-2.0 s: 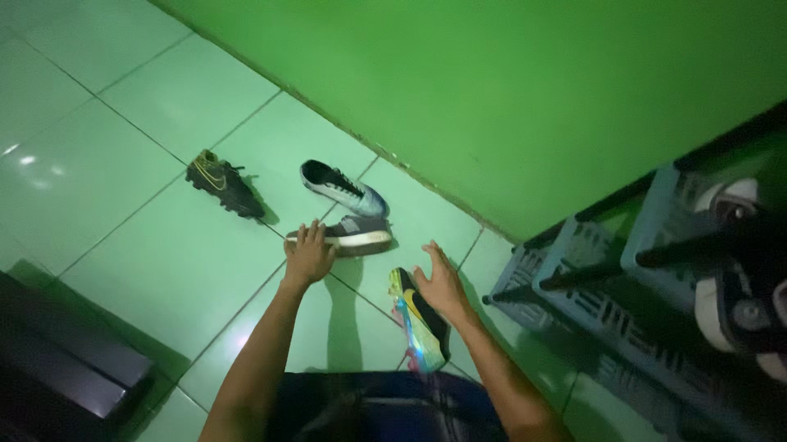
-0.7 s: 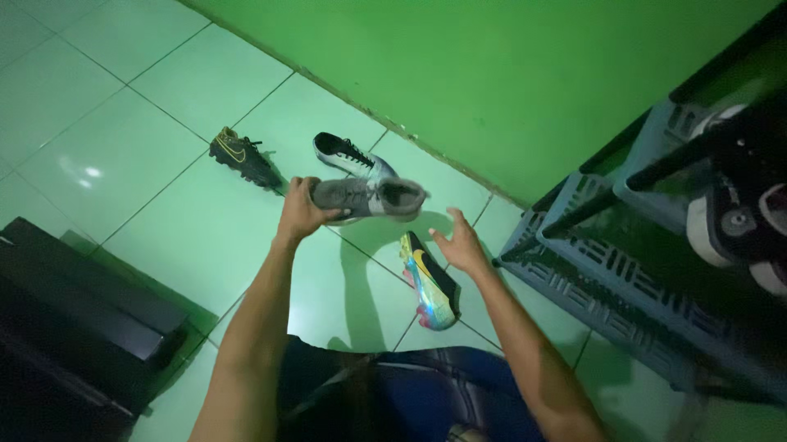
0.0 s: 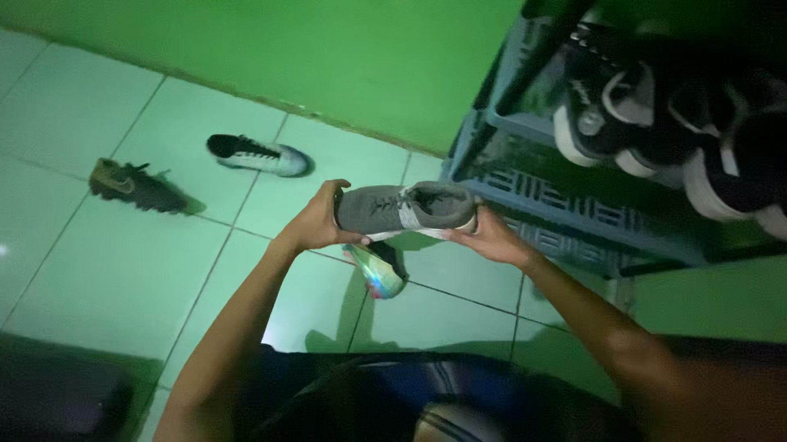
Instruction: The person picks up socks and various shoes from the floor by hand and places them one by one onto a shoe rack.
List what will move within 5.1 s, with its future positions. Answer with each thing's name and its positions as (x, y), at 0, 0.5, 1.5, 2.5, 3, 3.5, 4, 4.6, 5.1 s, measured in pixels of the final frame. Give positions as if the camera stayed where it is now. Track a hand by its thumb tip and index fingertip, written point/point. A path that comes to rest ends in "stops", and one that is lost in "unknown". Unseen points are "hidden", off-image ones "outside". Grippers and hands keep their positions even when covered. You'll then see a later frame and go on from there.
gray sneaker with white sole: (405, 210) (555, 224) (618, 192) hidden hidden hidden hidden hidden hidden
left hand: (365, 239)/(347, 181) (501, 236)/(487, 189) (566, 187)/(554, 161) (559, 182)/(552, 174) (571, 193)/(556, 188) (579, 196)/(558, 198) (579, 207)/(576, 177) (557, 208)/(546, 184) (556, 208)/(546, 187)
right hand: (445, 233)/(454, 197) (590, 260)/(605, 246) (669, 219)/(682, 211) (660, 213)/(668, 203) (649, 218)/(650, 217) (655, 220)/(657, 216) (627, 218)/(664, 199) (634, 215)/(672, 199) (651, 201)/(664, 195)

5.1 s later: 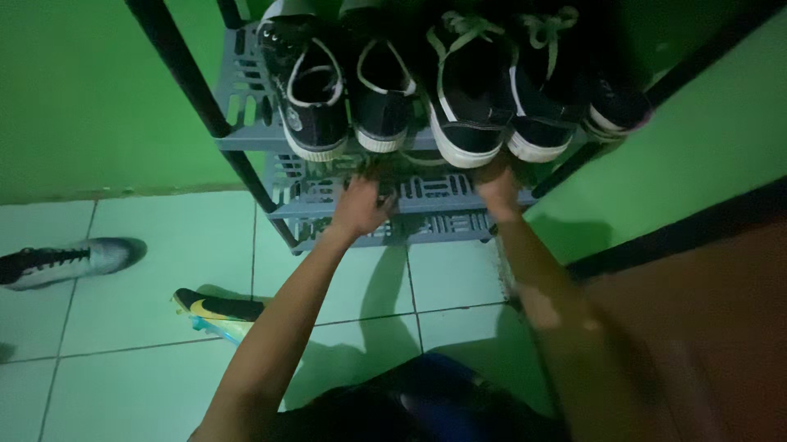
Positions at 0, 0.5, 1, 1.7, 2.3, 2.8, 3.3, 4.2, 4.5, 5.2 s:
left hand: (391, 203)/(377, 186) (409, 176)/(397, 165) (406, 173)/(399, 168) (401, 182)/(391, 169) (310, 255)/(299, 211) unknown
right hand: (475, 163)/(484, 153) (468, 165)/(478, 156) (464, 164)/(475, 155) (447, 177)/(460, 165) (359, 258)/(362, 205) outside unknown

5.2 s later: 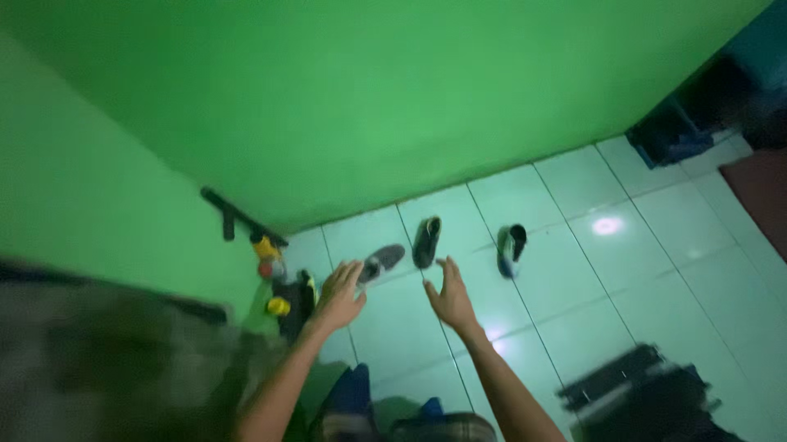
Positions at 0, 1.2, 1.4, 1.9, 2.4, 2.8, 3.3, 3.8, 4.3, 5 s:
gray sneaker with white sole: (379, 263) (381, 264) (382, 260) (417, 220) (536, 218) (616, 292) (713, 430) outside outside outside
left hand: (364, 295)/(359, 264) (368, 287)/(367, 280) (367, 279)/(366, 274) (386, 246)/(387, 237) (473, 229)/(479, 218) (554, 280)/(570, 266) (659, 385)/(687, 373) outside outside outside
right hand: (425, 285)/(444, 261) (403, 281)/(410, 270) (403, 283)/(411, 272) (431, 292)/(442, 282) (614, 255)/(616, 248) (704, 332)/(706, 319) outside outside outside outside

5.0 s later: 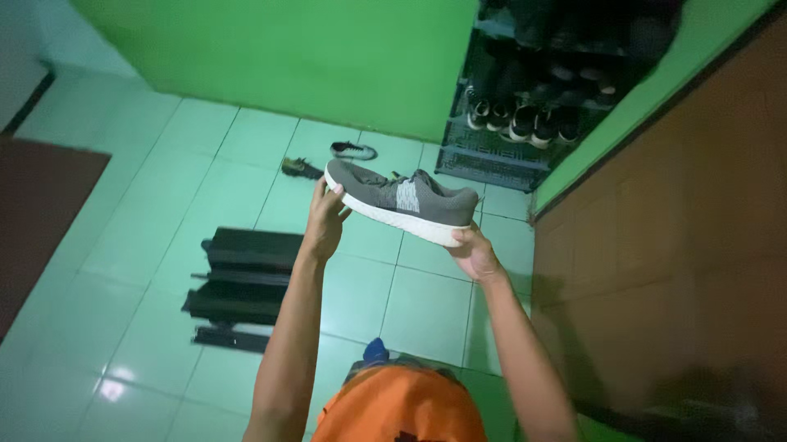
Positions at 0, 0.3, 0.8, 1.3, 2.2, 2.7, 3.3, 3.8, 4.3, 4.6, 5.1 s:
gray sneaker with white sole: (401, 201) (420, 186) (481, 158) (498, 133) (517, 125) (509, 161) (508, 166) (510, 160) (520, 156) stops
left hand: (339, 188)/(337, 172) (367, 172)/(360, 160) (433, 148)/(423, 139) (459, 119)/(449, 111) (478, 99)/(478, 102) (482, 156)/(469, 151) (489, 171)/(479, 150) (491, 164)/(485, 146) (503, 158)/(494, 148) stops
right hand: (457, 231)/(442, 206) (474, 203)/(466, 192) (534, 165)/(526, 161) (538, 150)/(548, 144) (573, 131)/(560, 141) (544, 163)/(550, 162) (530, 179)/(546, 176) (525, 173)/(544, 166) (536, 162)/(550, 159) (534, 167)/(549, 162) (528, 170)/(547, 162)

